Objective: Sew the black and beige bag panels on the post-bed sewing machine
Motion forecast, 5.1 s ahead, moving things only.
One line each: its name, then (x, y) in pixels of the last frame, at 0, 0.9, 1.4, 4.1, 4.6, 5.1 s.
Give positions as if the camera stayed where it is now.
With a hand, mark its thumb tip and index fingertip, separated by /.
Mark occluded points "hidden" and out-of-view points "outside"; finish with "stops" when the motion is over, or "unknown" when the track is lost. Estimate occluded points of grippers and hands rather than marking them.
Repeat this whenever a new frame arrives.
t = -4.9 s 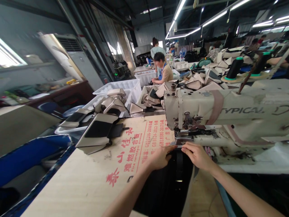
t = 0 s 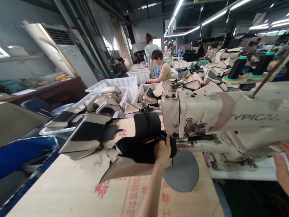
black and beige bag with buckle strap: (140, 151) (139, 150) (139, 144) (132, 146) (103, 173) (95, 171)
left hand: (168, 138)/(168, 145) (168, 139)/(168, 146) (168, 137)/(168, 142) (147, 134)/(146, 136) (137, 156)/(137, 158) (129, 152)/(128, 150)
right hand: (276, 161)/(281, 145) (174, 147)/(174, 150) (176, 142)/(173, 151) unknown

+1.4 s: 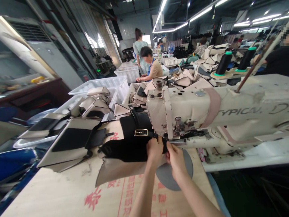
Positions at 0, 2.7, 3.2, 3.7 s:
black and beige bag with buckle strap: (130, 149) (123, 152) (89, 186) (79, 186)
left hand: (160, 138)/(161, 143) (138, 137)/(137, 139) (128, 162)/(128, 164) (119, 159)/(118, 157)

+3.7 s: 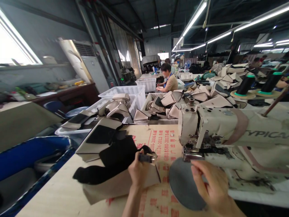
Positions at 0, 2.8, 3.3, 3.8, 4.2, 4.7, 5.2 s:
black and beige bag with buckle strap: (115, 170) hidden hidden (199, 207) outside (193, 209) (199, 208)
left hand: (145, 156)/(143, 154) (181, 154)/(183, 158) (182, 155)/(180, 157) (188, 206)/(186, 182) (184, 177)/(186, 166) (180, 188)/(191, 184) (194, 177)/(189, 191)

